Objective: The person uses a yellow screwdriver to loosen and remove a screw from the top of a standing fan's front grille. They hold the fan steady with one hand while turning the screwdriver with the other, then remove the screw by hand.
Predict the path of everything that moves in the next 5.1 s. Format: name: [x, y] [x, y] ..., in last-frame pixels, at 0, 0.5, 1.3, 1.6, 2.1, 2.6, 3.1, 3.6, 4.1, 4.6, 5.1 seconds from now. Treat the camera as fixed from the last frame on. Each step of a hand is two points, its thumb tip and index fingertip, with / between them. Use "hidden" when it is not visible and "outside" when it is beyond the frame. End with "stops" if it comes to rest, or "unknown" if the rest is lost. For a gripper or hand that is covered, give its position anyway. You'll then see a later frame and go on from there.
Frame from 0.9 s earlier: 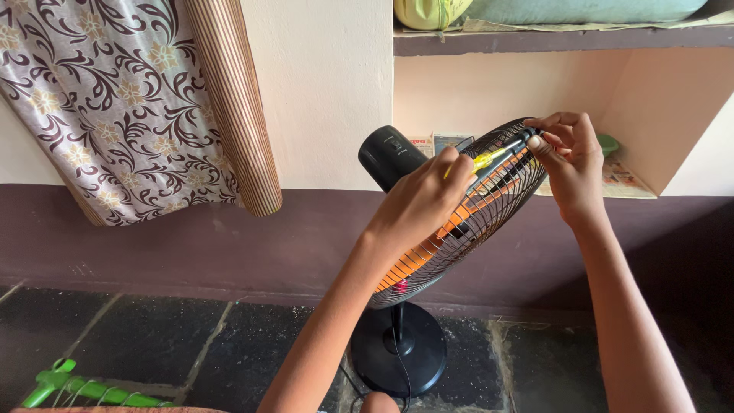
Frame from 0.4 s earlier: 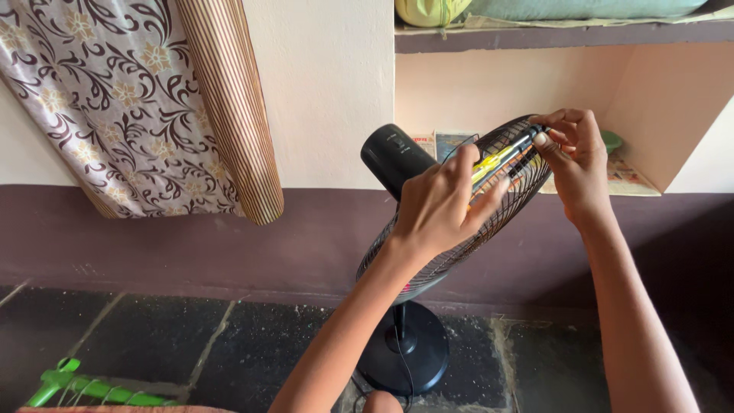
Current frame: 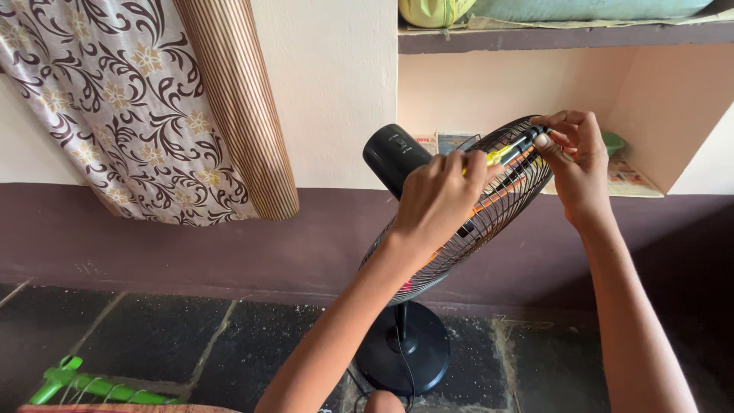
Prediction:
yellow screwdriver: [497, 155] [497, 155] [497, 158] [488, 143] [484, 156] [487, 155] [490, 149] [492, 157] [440, 162] [447, 226] [463, 250]
left hand: [496, 163]/[471, 167] [491, 165]/[480, 157] [503, 173]/[481, 152] [484, 149]/[473, 140] [483, 159]/[466, 146] [485, 136]/[467, 176] [494, 157]/[477, 148] [524, 163]/[468, 138] [440, 179]/[426, 196] [449, 235]/[428, 227] [436, 236]/[433, 245]
right hand: [537, 136]/[554, 123] [536, 136]/[547, 125] [538, 136]/[547, 125] [538, 136]/[548, 125] [537, 135]/[548, 124] [535, 135]/[541, 121] [536, 138]/[541, 124] [536, 136]/[543, 123] [537, 138]/[544, 117] [555, 107]/[548, 120] [567, 115]/[556, 124]

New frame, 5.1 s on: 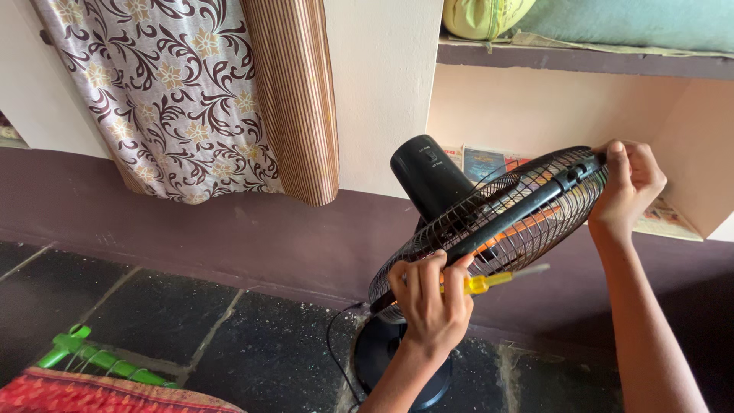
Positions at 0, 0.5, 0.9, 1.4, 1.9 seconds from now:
yellow screwdriver: [491, 280] [494, 312] [494, 303] [496, 298] [556, 324]
black wire front fan grille: [516, 241] [511, 258] [517, 259] [515, 259] [591, 276]
left hand: [463, 261]/[459, 270] [472, 280]/[457, 296] [474, 275]/[463, 295] [485, 287]/[478, 294] [538, 306]/[534, 305]
right hand: [616, 149]/[603, 157] [620, 155]/[606, 163] [618, 152]/[604, 161] [627, 153]/[612, 155] outside/[721, 210]

